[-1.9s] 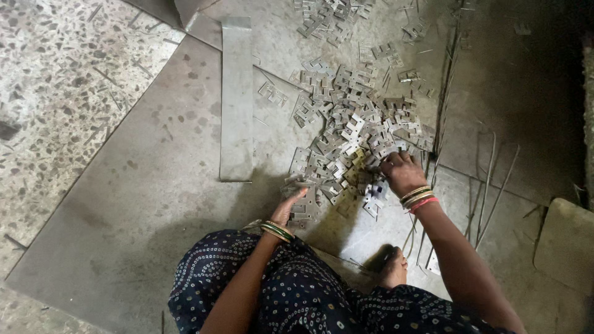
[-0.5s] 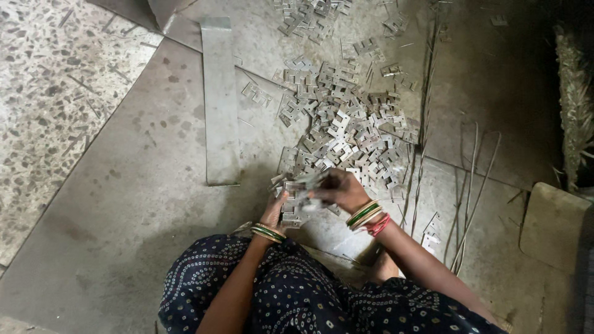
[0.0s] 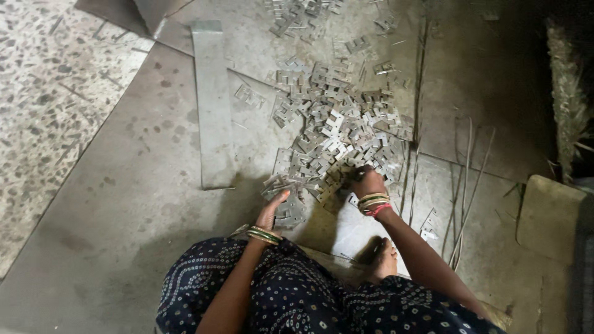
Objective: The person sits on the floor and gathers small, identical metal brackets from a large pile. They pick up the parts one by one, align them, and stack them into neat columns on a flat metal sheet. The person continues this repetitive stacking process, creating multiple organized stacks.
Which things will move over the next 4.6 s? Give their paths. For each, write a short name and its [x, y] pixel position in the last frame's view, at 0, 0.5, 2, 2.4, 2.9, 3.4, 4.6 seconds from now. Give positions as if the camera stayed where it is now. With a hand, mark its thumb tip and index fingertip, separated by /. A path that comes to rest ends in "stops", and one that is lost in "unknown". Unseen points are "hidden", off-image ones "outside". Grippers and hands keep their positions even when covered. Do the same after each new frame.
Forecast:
stack of E-shaped metal brackets: [286, 201] [281, 201] [240, 163] [241, 167] [221, 179] stops
left hand: [285, 192]/[291, 191] [278, 197]/[284, 195] [238, 186]/[233, 157] [238, 189]/[236, 157] [222, 183]/[195, 159] [222, 198]/[220, 188] [201, 174]/[188, 160]
right hand: [349, 178]/[357, 170] [336, 176]/[342, 173] [242, 184]/[243, 139] [240, 189]/[235, 139] [240, 193]/[220, 158] stops

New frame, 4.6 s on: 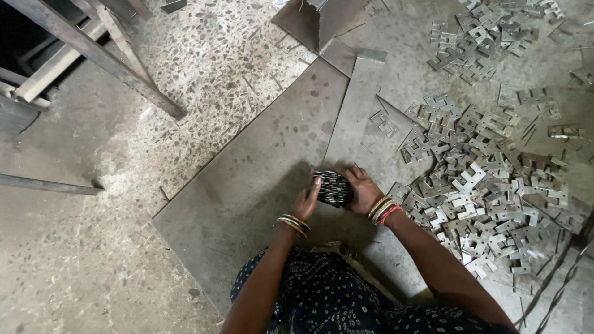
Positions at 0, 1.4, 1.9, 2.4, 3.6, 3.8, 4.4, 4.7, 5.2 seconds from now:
stack of E-shaped metal brackets: [332, 188] [338, 176] [336, 174] [339, 174] [337, 175] [339, 185] [365, 94] [368, 86] [368, 86]
left hand: [318, 179]/[312, 163] [324, 146]/[340, 143] [315, 144]/[331, 135] [316, 139]/[332, 132] [349, 221]/[343, 206] [349, 227]/[344, 219] [349, 238]/[343, 236] [351, 237]/[345, 235] [381, 253]/[377, 248]
right hand: [345, 205]/[336, 167] [341, 197]/[362, 154] [337, 195]/[356, 148] [341, 195]/[360, 150] [346, 198]/[344, 155] [348, 206]/[342, 165] [371, 114]/[372, 77] [372, 116]/[388, 76] [501, 232]/[522, 218]

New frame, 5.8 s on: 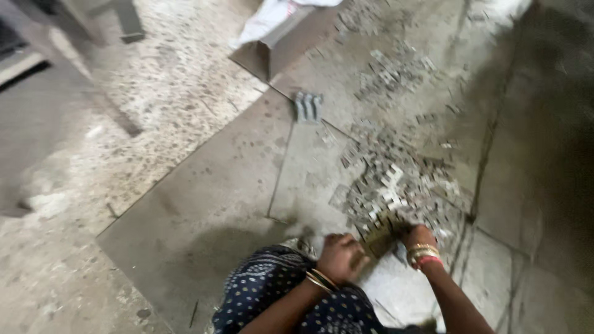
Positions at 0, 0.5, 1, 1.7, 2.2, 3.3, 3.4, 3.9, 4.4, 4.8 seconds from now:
stack of E-shaped metal brackets: hidden hidden hidden [340, 231] [343, 239] [345, 244] [344, 243] [344, 245] [343, 239] [340, 239]
left hand: [369, 259]/[361, 252] [366, 243]/[358, 237] [356, 218]/[360, 215] [341, 220]/[343, 217] [341, 216]/[343, 218] [351, 227]/[357, 228] [351, 229]/[357, 232] [348, 224]/[356, 230] [344, 223]/[348, 221] [337, 217]/[347, 221]
right hand: [404, 230]/[410, 233] [403, 214]/[410, 212] [387, 227]/[387, 222] [406, 232]/[389, 220] [389, 232]/[391, 225] [400, 246]/[407, 236] [395, 247]/[407, 241] [386, 236]/[387, 224] [391, 229]/[394, 224] [374, 223]/[381, 216]

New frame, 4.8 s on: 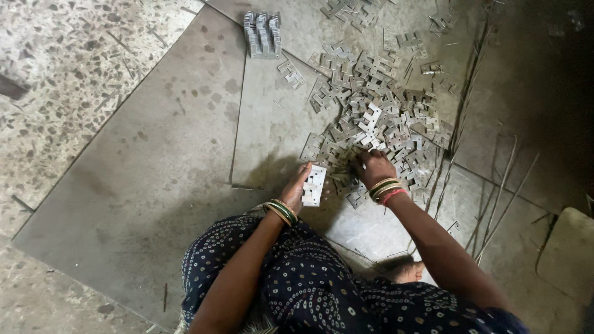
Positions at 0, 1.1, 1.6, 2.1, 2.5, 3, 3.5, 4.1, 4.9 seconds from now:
left hand: [309, 163]/[320, 165] [310, 168]/[317, 163] [317, 171]/[316, 161] [322, 183]/[314, 160] [325, 185]/[323, 164] [321, 170]/[325, 168] [317, 168]/[328, 167] [315, 164]/[321, 168] [308, 160]/[320, 165]
right hand: [349, 163]/[356, 155] [348, 156]/[362, 155] [366, 177]/[371, 169] [370, 183]/[373, 168] [388, 171]/[387, 165] [376, 165]/[374, 160] [371, 173]/[377, 160] [363, 178]/[365, 167] [351, 187]/[352, 175]

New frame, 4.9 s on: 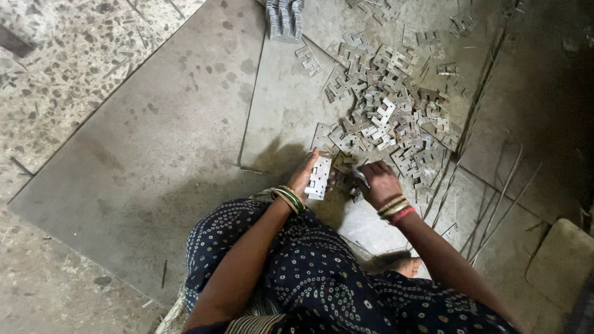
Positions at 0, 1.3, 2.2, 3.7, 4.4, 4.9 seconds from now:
left hand: [316, 148]/[326, 155] [320, 154]/[326, 157] [305, 148]/[327, 159] [309, 153]/[319, 150] [283, 143]/[317, 146] [278, 143]/[316, 145]
right hand: [356, 180]/[357, 168] [362, 190]/[362, 179] [364, 172]/[367, 163] [371, 176]/[369, 171] [362, 216]/[356, 197] [355, 163]/[355, 149]

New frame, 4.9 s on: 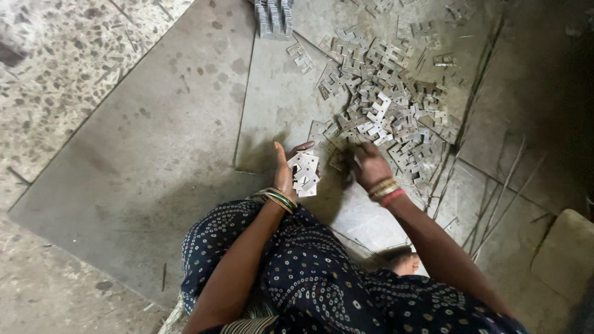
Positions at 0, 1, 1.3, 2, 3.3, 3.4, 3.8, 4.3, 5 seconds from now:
stack of E-shaped metal brackets: [304, 173] [306, 174] [309, 175] [310, 181] [315, 180] [314, 180] [307, 174] [296, 175] [305, 180]
E-shaped metal bracket: hidden hidden hidden hidden hidden [357, 187] [355, 172] hidden hidden
left hand: [274, 142]/[313, 142] [280, 143]/[314, 148] [282, 143]/[317, 150] [293, 143]/[319, 157] [306, 145]/[322, 157] [306, 146]/[321, 156] [308, 148]/[309, 150] [291, 152]/[296, 149] [307, 160]/[312, 161]
right hand: [353, 159]/[353, 145] [366, 170]/[367, 162] [360, 169]/[371, 168] [354, 173]/[347, 161] [360, 183]/[358, 165] [354, 194]/[357, 172] [348, 176]/[353, 169] [321, 154]/[312, 141] [371, 112]/[388, 112]

